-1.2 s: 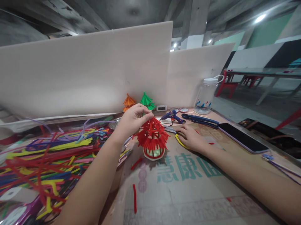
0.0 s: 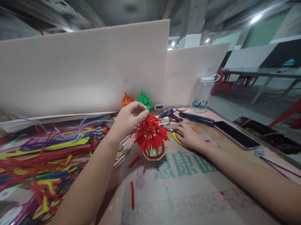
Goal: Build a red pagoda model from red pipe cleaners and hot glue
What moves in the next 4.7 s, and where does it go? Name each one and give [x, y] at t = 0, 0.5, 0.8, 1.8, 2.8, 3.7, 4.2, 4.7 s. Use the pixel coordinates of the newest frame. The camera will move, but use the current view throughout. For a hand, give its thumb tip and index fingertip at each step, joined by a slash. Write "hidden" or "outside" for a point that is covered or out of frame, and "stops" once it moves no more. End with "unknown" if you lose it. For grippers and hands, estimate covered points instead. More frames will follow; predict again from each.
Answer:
red pipe cleaner pagoda: [151, 137] [148, 140] [151, 137] [150, 130] stops
long red pipe cleaner: hidden hidden hidden hidden hidden hidden [120, 145] [175, 139]
left hand: [148, 111]/[146, 113] [148, 112]/[145, 115] [151, 113]/[148, 116] [141, 108]/[142, 111] [137, 150]/[137, 154] [98, 147]/[102, 151] [120, 94]/[122, 101] [149, 93]/[151, 100]

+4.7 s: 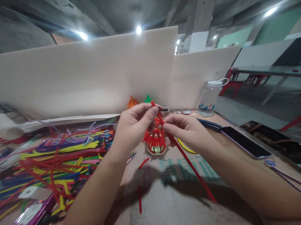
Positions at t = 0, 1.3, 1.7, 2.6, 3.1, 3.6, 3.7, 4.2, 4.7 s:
long red pipe cleaner: [184, 155] [141, 149] [134, 152] [128, 153] [128, 156] hidden hidden hidden [124, 163]
blue hot glue gun: [174, 119] [174, 119] [174, 118] [192, 102] [208, 100] [191, 113] [188, 114] [184, 123] [178, 131]
left hand: [159, 108]/[160, 113] [146, 110]/[146, 117] [152, 111]/[153, 112] [149, 115]/[149, 114] [152, 115]/[153, 114] [157, 116]/[158, 114] [157, 116]/[157, 115] [153, 114]/[154, 115] [153, 116]/[153, 118]
right hand: [162, 124]/[162, 130] [170, 120]/[176, 128] [175, 123]/[176, 117] [182, 107]/[183, 108] [188, 106]/[185, 108] unknown

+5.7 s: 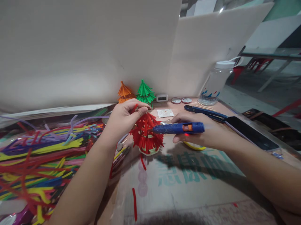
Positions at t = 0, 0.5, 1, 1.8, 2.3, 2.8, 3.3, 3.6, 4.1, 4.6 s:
long red pipe cleaner: [111, 172] [111, 172] [113, 166] [114, 160] [114, 159] [112, 165] hidden hidden hidden hidden
blue hot glue gun: [179, 129] [179, 128] [181, 126] [182, 124] [183, 124] [186, 120] [180, 128] [178, 131] [179, 132] [181, 128]
right hand: [170, 140]/[173, 130] [170, 140]/[173, 130] [171, 136]/[177, 129] [171, 135]/[177, 126] [171, 134]/[173, 122] [173, 130]/[179, 123] [171, 139]/[174, 129] [169, 140]/[171, 130] [170, 141]/[171, 130] [170, 136]/[174, 128]

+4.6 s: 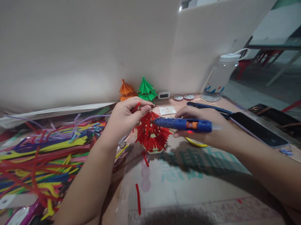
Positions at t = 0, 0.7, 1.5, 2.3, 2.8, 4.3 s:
red pipe cleaner pagoda: [152, 131] [153, 132] [153, 132] [151, 132] [151, 132] [147, 140]
blue hot glue gun: [183, 124] [186, 120] [190, 120] [184, 123] [184, 123] hidden
left hand: [151, 107]/[153, 108] [152, 107]/[153, 108] [150, 106]/[151, 107] [150, 106]/[151, 108] [150, 106]/[151, 108] [115, 86]/[125, 95]
right hand: [172, 133]/[176, 124] [174, 129]/[179, 121] [180, 131]/[189, 124] [174, 135]/[178, 123] [175, 135]/[178, 123] unknown

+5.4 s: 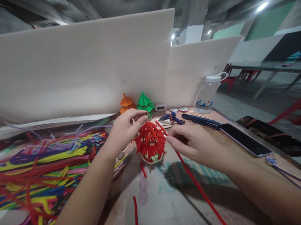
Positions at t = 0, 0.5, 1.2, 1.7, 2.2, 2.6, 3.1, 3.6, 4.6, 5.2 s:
red pipe cleaner pagoda: [151, 142] [155, 139] stops
long red pipe cleaner: [189, 173] [190, 176] [188, 179] [185, 179] [185, 180] [186, 180] [186, 180] [184, 181] [178, 177] [176, 177]
left hand: [147, 116]/[147, 114] [149, 116]/[149, 118] [150, 118]/[150, 119] [150, 120]/[151, 121] [152, 122]/[152, 122] [153, 124]/[153, 123] [151, 124]/[153, 123] [154, 123]/[152, 123] [153, 121]/[152, 121] [156, 125]/[155, 120]
right hand: [167, 138]/[177, 147] [165, 138]/[173, 145] [161, 139]/[167, 145] [161, 139]/[167, 146] [161, 140]/[167, 146] [161, 138]/[166, 144] [162, 139]/[167, 146] [161, 138]/[165, 144] [160, 144]/[165, 150] [160, 144]/[164, 150]

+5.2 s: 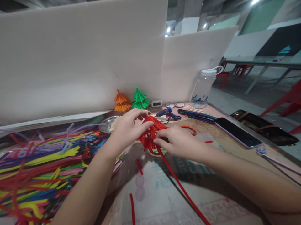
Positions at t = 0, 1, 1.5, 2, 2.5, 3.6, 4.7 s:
red pipe cleaner pagoda: [152, 135] [147, 135] [146, 135] [146, 135] [148, 134] [155, 132] [150, 129]
long red pipe cleaner: [172, 173] [154, 179] [154, 179] [154, 179] [153, 181] [146, 180] [141, 196]
scissors with yellow and red handles: [189, 130] [189, 130] [181, 139] [187, 135] [197, 127] [190, 144] [191, 133]
left hand: [151, 121]/[150, 116] [144, 117]/[144, 118] [144, 115]/[147, 115] [124, 128]/[124, 121] [142, 146]/[146, 139] [144, 141]/[147, 138] [146, 141]/[148, 133]
right hand: [155, 140]/[160, 146] [169, 126]/[171, 129] [178, 139]/[170, 130] unknown

